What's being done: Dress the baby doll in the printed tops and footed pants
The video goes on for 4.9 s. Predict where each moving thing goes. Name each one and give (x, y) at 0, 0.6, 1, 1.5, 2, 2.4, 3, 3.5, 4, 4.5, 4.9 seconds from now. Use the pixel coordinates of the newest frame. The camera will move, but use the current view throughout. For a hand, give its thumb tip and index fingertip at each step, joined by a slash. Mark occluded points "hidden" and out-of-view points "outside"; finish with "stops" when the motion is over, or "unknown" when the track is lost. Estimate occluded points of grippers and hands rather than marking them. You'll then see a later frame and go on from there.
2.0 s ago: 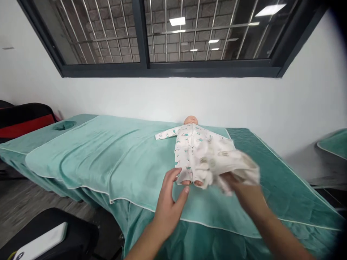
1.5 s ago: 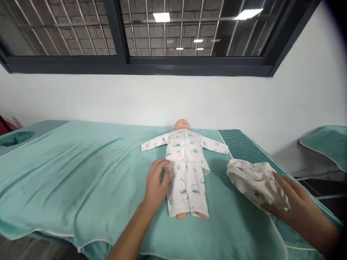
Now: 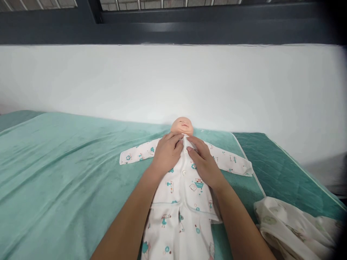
left hand: (181, 140)/(187, 137) (181, 141)/(188, 136) (180, 143)/(190, 137) (181, 146)/(186, 146) (183, 156)/(188, 151) (182, 156)/(188, 151) (182, 156)/(188, 151) (184, 153)/(188, 152) (184, 154)/(187, 154) stops
right hand: (189, 148)/(187, 139) (189, 148)/(186, 139) (189, 148)/(190, 136) (196, 148)/(192, 149) (198, 162)/(191, 157) (197, 161)/(190, 155) (196, 162)/(187, 155) (194, 162)/(186, 157) stops

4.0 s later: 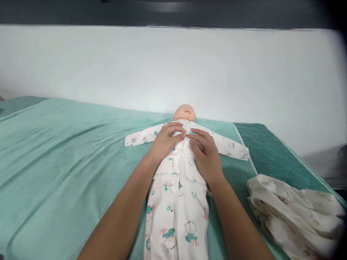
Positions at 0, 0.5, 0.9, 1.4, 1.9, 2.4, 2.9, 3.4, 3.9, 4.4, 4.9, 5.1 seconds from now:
printed baby top: (184, 151) (185, 151) (183, 151) (184, 151) (183, 151) (185, 151) (183, 152) (183, 155) (182, 155) (183, 154) (183, 155) (212, 145)
left hand: (185, 134)/(188, 135) (187, 135)/(189, 134) (187, 136)/(188, 135) (186, 133)/(189, 133) (185, 133)/(188, 134) (185, 134)/(189, 131) (182, 138)/(183, 140) (185, 154)/(186, 153) (183, 152)/(183, 154) (183, 153)/(184, 154) (182, 148)/(179, 148) (152, 125)/(150, 126)
right hand: (193, 142)/(186, 137) (194, 142)/(187, 137) (193, 142)/(188, 137) (192, 137)/(192, 134) (189, 135)/(189, 135) (192, 134)/(190, 135) (193, 137)/(191, 139) (188, 148)/(188, 150) (187, 151)/(186, 152) (187, 151)/(185, 152) (191, 150)/(192, 150) (230, 136)/(227, 135)

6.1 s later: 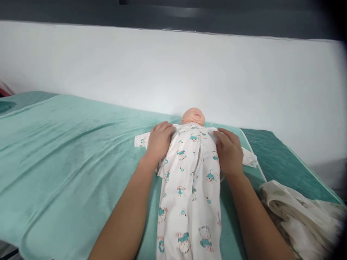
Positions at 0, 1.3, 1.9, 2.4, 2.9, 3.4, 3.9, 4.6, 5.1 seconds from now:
printed baby top: (213, 137) (161, 150) (161, 153) (164, 156) (164, 159) (232, 148) (229, 154) (225, 156) (225, 156)
baby doll: (191, 160) (190, 160) (194, 161) (203, 159) (193, 160) (191, 158) (194, 156) (184, 144) (184, 142)
left hand: (168, 133)/(174, 128) (157, 132)/(159, 129) (156, 131)/(159, 127) (150, 136)/(151, 125) (159, 135)/(161, 127) (161, 139)/(168, 127) (214, 133)/(217, 133) (217, 142)/(217, 138) (216, 138)/(218, 133)
right hand: (221, 141)/(214, 132) (170, 139)/(169, 129) (168, 135)/(164, 130) (178, 128)/(174, 124) (195, 125)/(191, 118) (216, 142)/(218, 133) (229, 142)/(225, 136) (230, 143)/(227, 139) (237, 143)/(231, 140)

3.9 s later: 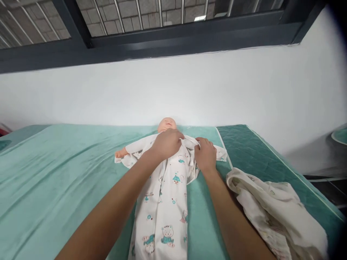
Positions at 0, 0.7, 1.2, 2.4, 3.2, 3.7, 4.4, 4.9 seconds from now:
printed baby top: (191, 157) (194, 159) (193, 159) (191, 165) (178, 171) stops
printed baby pants: (164, 201) (164, 201) (164, 201) (164, 201) (154, 207) (154, 217) stops
baby doll: (168, 163) (161, 153) (159, 152) (158, 156) (157, 159) stops
left hand: (177, 141)/(183, 140) (189, 147)/(191, 142) (187, 143)/(190, 138) (188, 146)/(190, 141) (149, 155)/(154, 144) (147, 164)/(151, 164) (147, 158)/(146, 167) (141, 160)/(145, 170)
right hand: (198, 145)/(195, 140) (200, 145)/(199, 142) (205, 145)/(202, 142) (203, 143)/(198, 136) (160, 160)/(156, 146) (158, 166)/(153, 154) (158, 169)/(161, 156) (158, 170)/(158, 161)

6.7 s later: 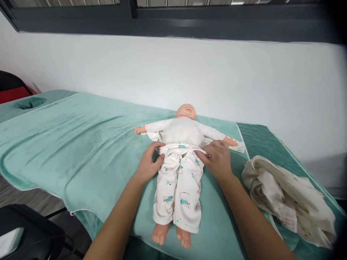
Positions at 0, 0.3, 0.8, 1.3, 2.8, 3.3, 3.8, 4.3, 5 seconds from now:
printed baby pants: (178, 186) (178, 185) (179, 170) (180, 175) (177, 216) (188, 209) (227, 254) (202, 245) outside
baby doll: (183, 137) (183, 137) (186, 131) (185, 135) stops
left hand: (163, 154)/(165, 147) (164, 159)/(168, 147) (167, 144)/(169, 136) (164, 161)/(165, 159) (150, 241)/(154, 228) unknown
right hand: (196, 151)/(205, 157) (195, 158)/(200, 154) (203, 149)/(203, 152) (200, 161)/(201, 159) (196, 250)/(201, 238) unknown

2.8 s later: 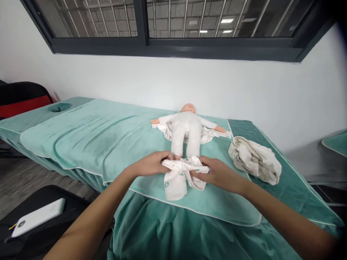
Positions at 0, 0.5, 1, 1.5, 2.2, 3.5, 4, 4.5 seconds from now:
printed baby pants: (183, 176) (190, 147) (206, 151) (196, 152) (242, 161) (147, 148) stops
baby doll: (187, 128) (187, 128) (187, 128) (187, 128) (187, 128) hidden (141, 117) (136, 120)
left hand: (170, 170)/(172, 165) (175, 132)/(176, 126) (210, 104)/(197, 109) (185, 79)/(180, 86) (246, 197)/(236, 159) unknown
right hand: (195, 173)/(198, 171) (225, 114)/(207, 134) (246, 148)/(244, 143) (230, 124)/(205, 133) (251, 90)/(253, 104) unknown

